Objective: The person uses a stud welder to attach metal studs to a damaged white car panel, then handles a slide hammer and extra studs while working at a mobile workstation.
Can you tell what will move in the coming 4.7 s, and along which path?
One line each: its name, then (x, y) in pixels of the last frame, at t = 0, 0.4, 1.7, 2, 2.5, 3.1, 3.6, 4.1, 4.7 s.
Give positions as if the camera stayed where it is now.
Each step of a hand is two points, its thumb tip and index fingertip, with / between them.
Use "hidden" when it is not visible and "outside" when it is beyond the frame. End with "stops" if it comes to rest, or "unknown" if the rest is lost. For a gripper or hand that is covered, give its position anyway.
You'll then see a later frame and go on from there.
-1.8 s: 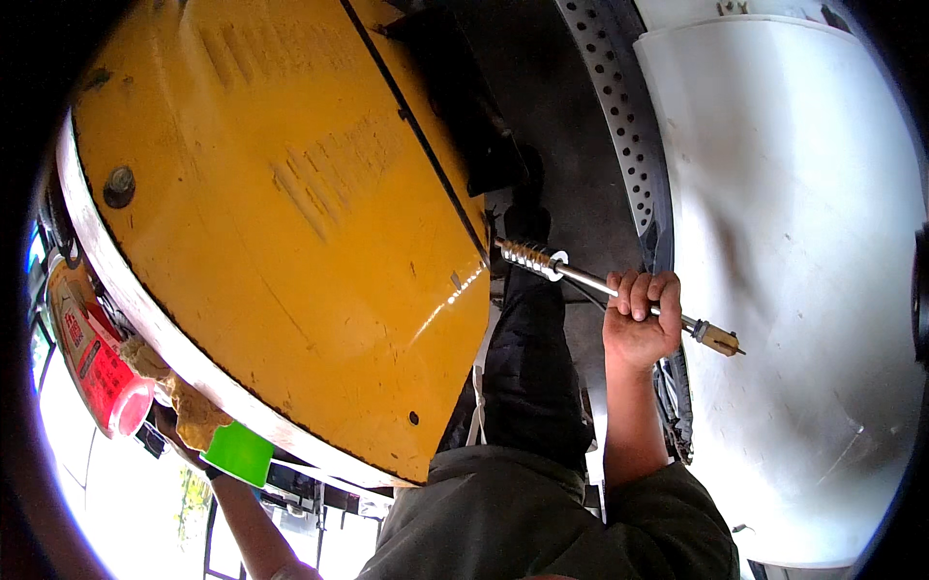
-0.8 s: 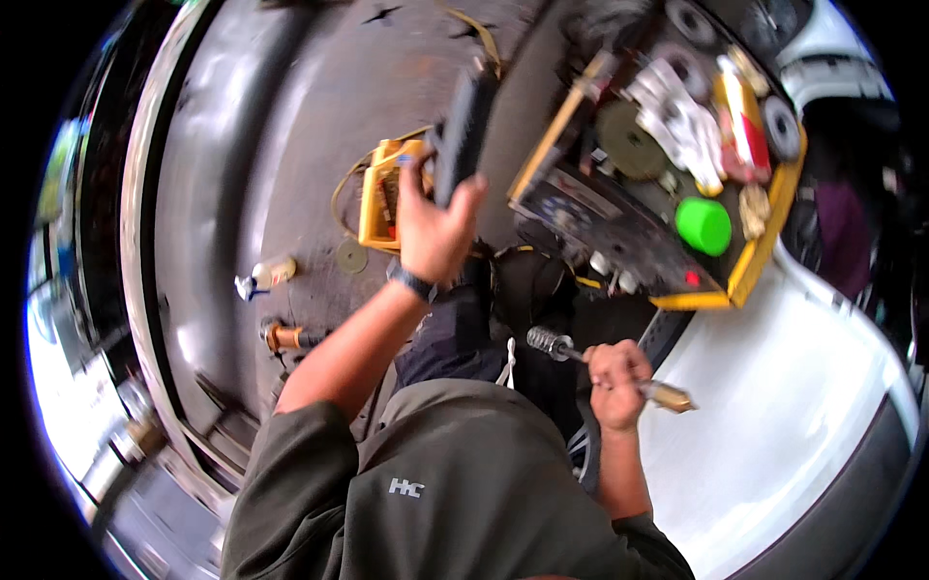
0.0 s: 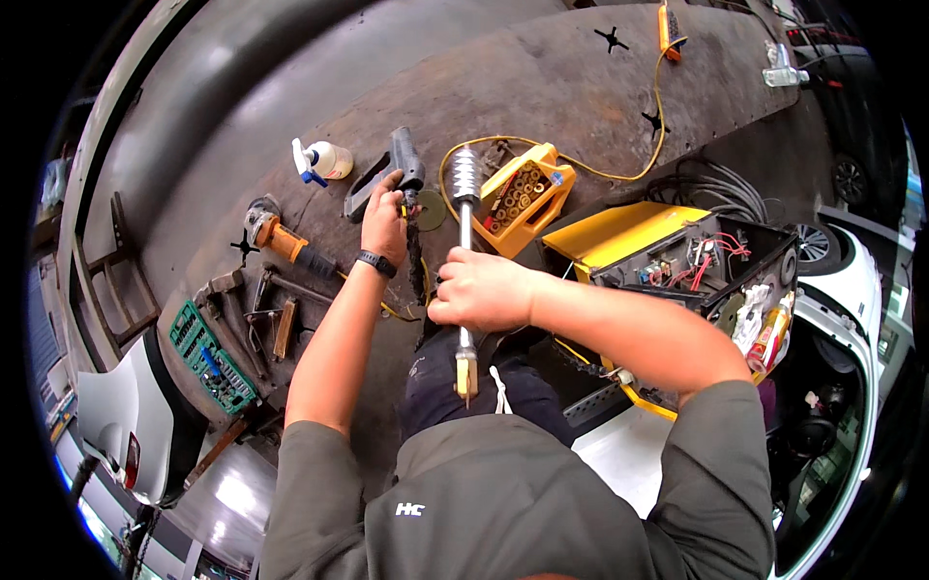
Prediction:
steel slide hammer: (466, 254) (438, 230) (465, 239) (467, 246) stops
metal pry bar: hidden hidden hidden hidden hidden hidden (658, 371) (609, 379) (624, 395)
left hand: (404, 198)/(403, 170) (395, 173)/(408, 159) (397, 142)/(395, 143) (656, 208)/(659, 192) (758, 280)/(769, 274) (757, 214)/(756, 197) (759, 212)/(759, 194) (757, 211)/(758, 193) (754, 204)/(757, 187)
right hand: (458, 315)/(460, 310) (425, 280)/(425, 280) (500, 334)/(496, 325) (538, 385)/(537, 379) (549, 401)/(546, 397) (646, 360)/(649, 364) (654, 382)/(644, 380) (593, 416)/(584, 408) (619, 431)/(614, 412)

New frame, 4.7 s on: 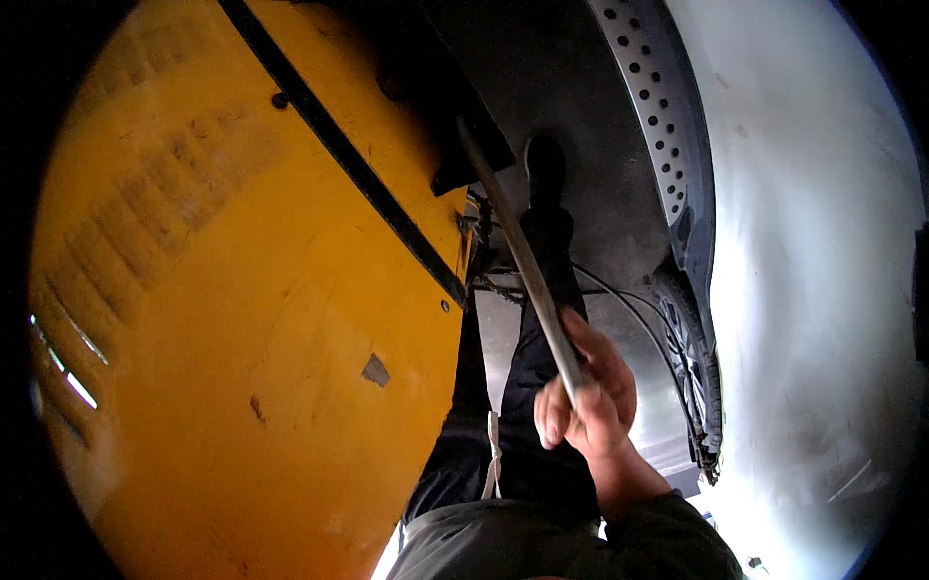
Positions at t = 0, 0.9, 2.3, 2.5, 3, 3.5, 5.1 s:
metal pry bar: (525, 261) (553, 302) (608, 323) (662, 398) outside (207, 571) (102, 471)
left hand: (99, 407)/(90, 389) (93, 398)/(84, 381) (70, 362)/(52, 349) unknown
right hand: (589, 389)/(563, 317) (520, 433)/(518, 422) (519, 439)/(519, 427) (519, 479)/(521, 471) outside outside unknown

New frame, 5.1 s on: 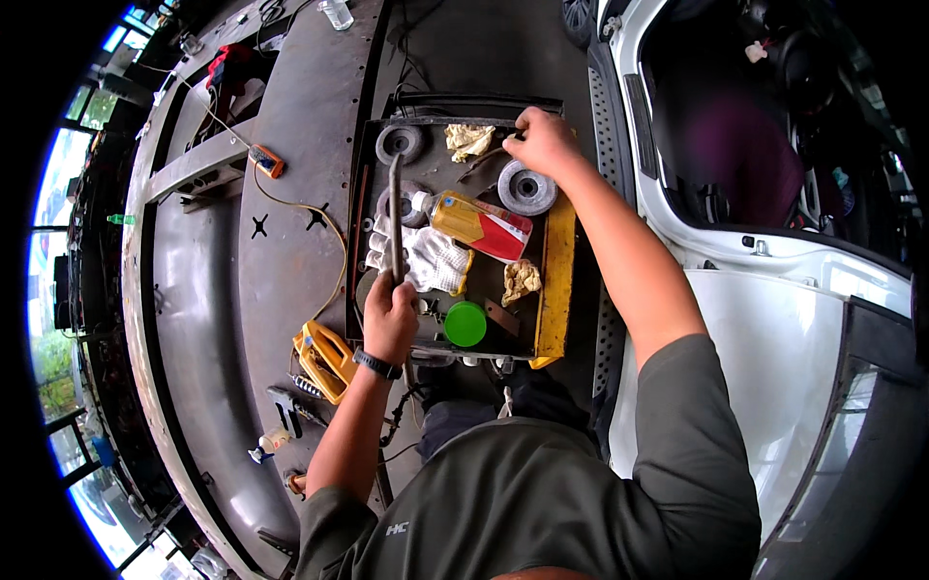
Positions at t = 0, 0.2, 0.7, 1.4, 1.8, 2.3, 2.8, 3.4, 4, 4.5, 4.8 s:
gray stud welder gun: (286, 406) (286, 406) (286, 406) (286, 406) (284, 407) (273, 420) (324, 491) (377, 517) (377, 517) (368, 518) (367, 517)
metal pry bar: (396, 254) (416, 227) (433, 236) stops
brass hex nut: (520, 135) (554, 145) (476, 232) (312, 400) (312, 417) (330, 418) (329, 477) (402, 500) (405, 499) (388, 515) (388, 518)
left hand: (407, 283)/(412, 283) (412, 263)/(417, 248) (410, 279)/(409, 256) (345, 434)/(344, 431) (304, 398)/(322, 400) (292, 413)/(307, 415) (345, 490)/(360, 492) (381, 501)/(390, 503) (379, 495)/(388, 498) (367, 496)/(375, 499) (365, 495)/(372, 498)
right hand: (510, 141)/(523, 126) (568, 148)/(550, 135) (484, 254)/(480, 210) (315, 405)/(306, 391) (314, 427)/(308, 407) (332, 424)/(326, 408) (337, 484)/(322, 471) (414, 506)/(393, 494) (397, 507)/(400, 470) (387, 528)/(400, 496) (388, 527)/(407, 505)

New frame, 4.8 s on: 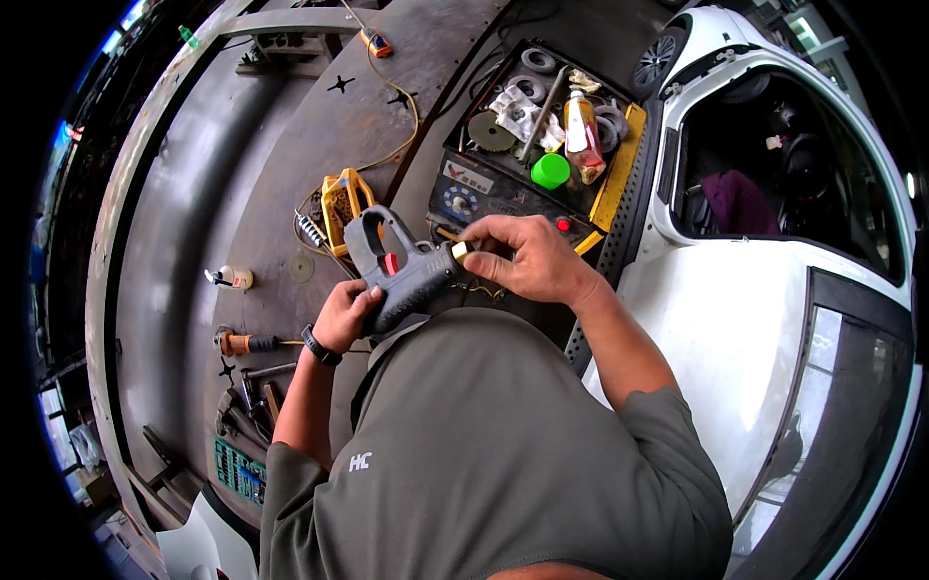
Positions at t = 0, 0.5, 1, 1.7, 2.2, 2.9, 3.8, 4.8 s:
gray stud welder gun: (404, 275) (387, 279) (358, 291) (306, 315) (292, 320) (292, 324) (293, 313) (313, 306)
brass hex nut: (462, 252) (434, 259) (380, 265) (304, 283) (329, 334) (321, 334) (326, 319) (356, 308)
left hand: (379, 288)/(373, 310) (362, 294)/(365, 312) (340, 309)/(365, 317) (306, 344)/(329, 345) (301, 359)/(325, 356) (298, 360)/(319, 354) (300, 349)/(320, 342) (318, 337)/(339, 346)
right hand: (473, 244)/(484, 251) (438, 274)/(442, 249) (379, 283)/(388, 258) (303, 281)/(313, 277) (361, 235)/(393, 210) (335, 210)/(342, 201) (339, 209)/(345, 207) (312, 260)/(322, 258)

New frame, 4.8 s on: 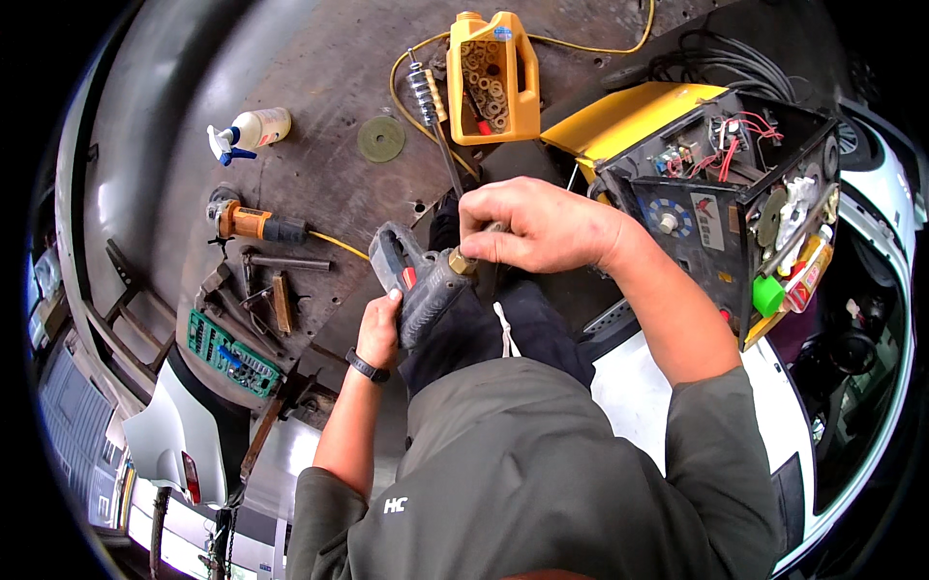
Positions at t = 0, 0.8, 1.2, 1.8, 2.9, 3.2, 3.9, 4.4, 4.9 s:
gray stud welder gun: (422, 287) (422, 283) (421, 284) (421, 288) (420, 285) (416, 286) (388, 276) (396, 280) (395, 281)
brass hex nut: (462, 261) (462, 247) (456, 247) (456, 249) (450, 245) (446, 238) (401, 226) (409, 233) (409, 233)
copper electrode tip: (486, 235) (473, 230) (470, 229) (471, 229) (462, 223) (457, 221) (403, 204) (411, 210) (412, 212)
left hand: (392, 288)/(418, 303) (391, 283)/(421, 296) (390, 284)/(415, 282) (394, 288)/(414, 279) (394, 281)/(420, 280) (391, 286)/(414, 282) (360, 286)/(389, 279) (365, 293)/(397, 289) (366, 294)/(396, 288)
right hand: (470, 248)/(483, 240) (474, 249)/(466, 238) (471, 248)/(456, 236) (473, 248)/(458, 236) (454, 249)/(442, 234) (440, 247)/(439, 238) (502, 90)/(501, 82) stops

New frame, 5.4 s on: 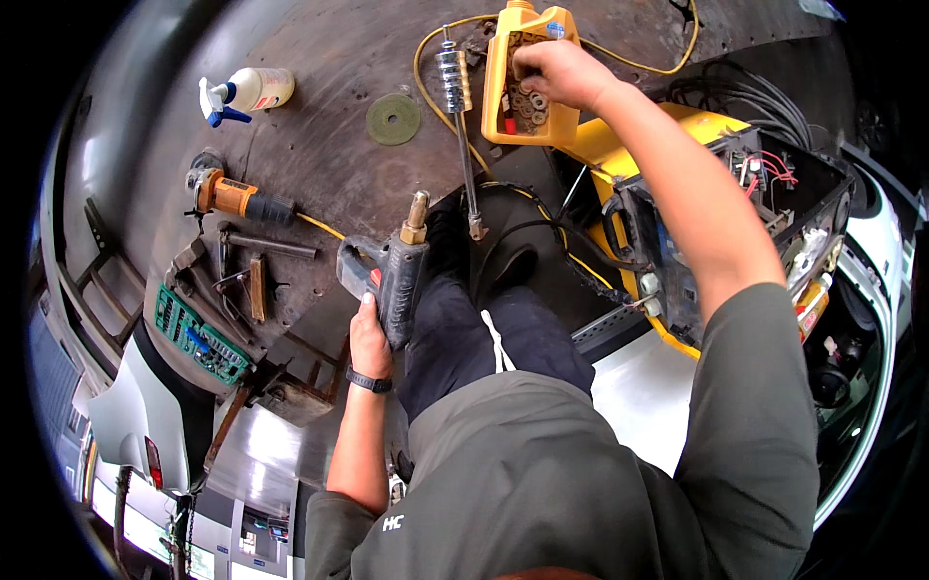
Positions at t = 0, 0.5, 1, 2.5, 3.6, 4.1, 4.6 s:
gray stud welder gun: (393, 284) (393, 278) (392, 279) (386, 261) (404, 262) stops
brass hex nut: (414, 232) (413, 227) (412, 232) (406, 209) (431, 211) (417, 204) (424, 205)
copper electrode tip: (420, 207) (420, 203) (418, 208) (412, 183) (440, 187) (424, 181) (432, 181)
left hand: (362, 293)/(393, 287) (367, 290)/(386, 277) (362, 290)/(391, 287) (352, 269)/(384, 261) (377, 266)/(397, 257) (363, 262)/(396, 261) (371, 264)/(394, 258)
right hand: (532, 80)/(519, 72) (533, 47)/(535, 47) (523, 56)/(524, 56) (537, 79)/(540, 82) (528, 78)/(526, 79) (524, 82)/(522, 83) (521, 81)/(520, 83)

